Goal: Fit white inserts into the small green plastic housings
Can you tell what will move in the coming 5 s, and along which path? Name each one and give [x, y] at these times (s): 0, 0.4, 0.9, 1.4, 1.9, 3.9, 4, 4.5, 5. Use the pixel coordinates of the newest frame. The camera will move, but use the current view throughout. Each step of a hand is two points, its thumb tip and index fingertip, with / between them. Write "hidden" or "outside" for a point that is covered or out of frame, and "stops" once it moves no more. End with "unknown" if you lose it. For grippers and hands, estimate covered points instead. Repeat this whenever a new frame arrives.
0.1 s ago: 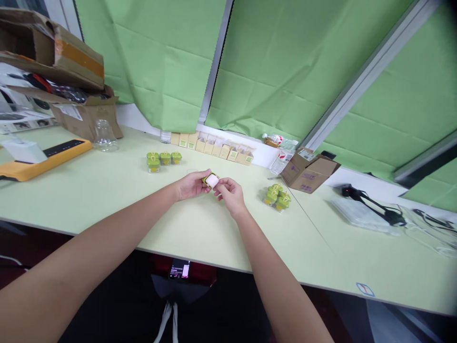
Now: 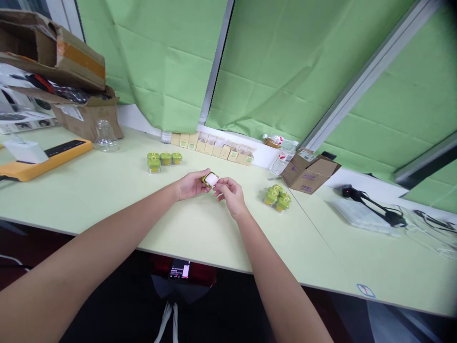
left hand: [211, 170]/[217, 177] [211, 170]/[216, 179] [215, 175]/[218, 185] [215, 175]/[216, 185] [213, 173]/[215, 182] [216, 172]/[216, 179] [218, 177]/[215, 181] [218, 187]/[216, 185] [217, 193]/[219, 181]
right hand: [217, 185]/[218, 183] [215, 183]/[219, 185] [217, 180]/[223, 189] [215, 182]/[221, 189] [216, 183]/[222, 187] [222, 231]/[217, 235] [227, 184]/[223, 192] [213, 181]/[214, 184] [219, 177]/[220, 180]

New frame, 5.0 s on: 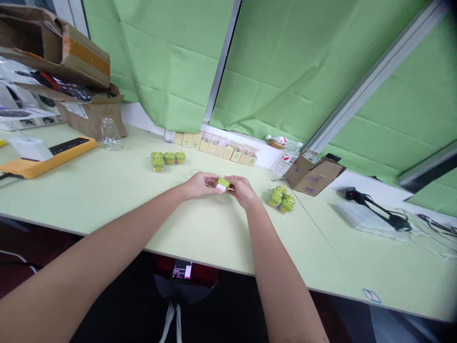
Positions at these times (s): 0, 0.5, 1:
left hand: [222, 194]/[224, 181] [209, 169]/[206, 162] [217, 197]/[219, 183]

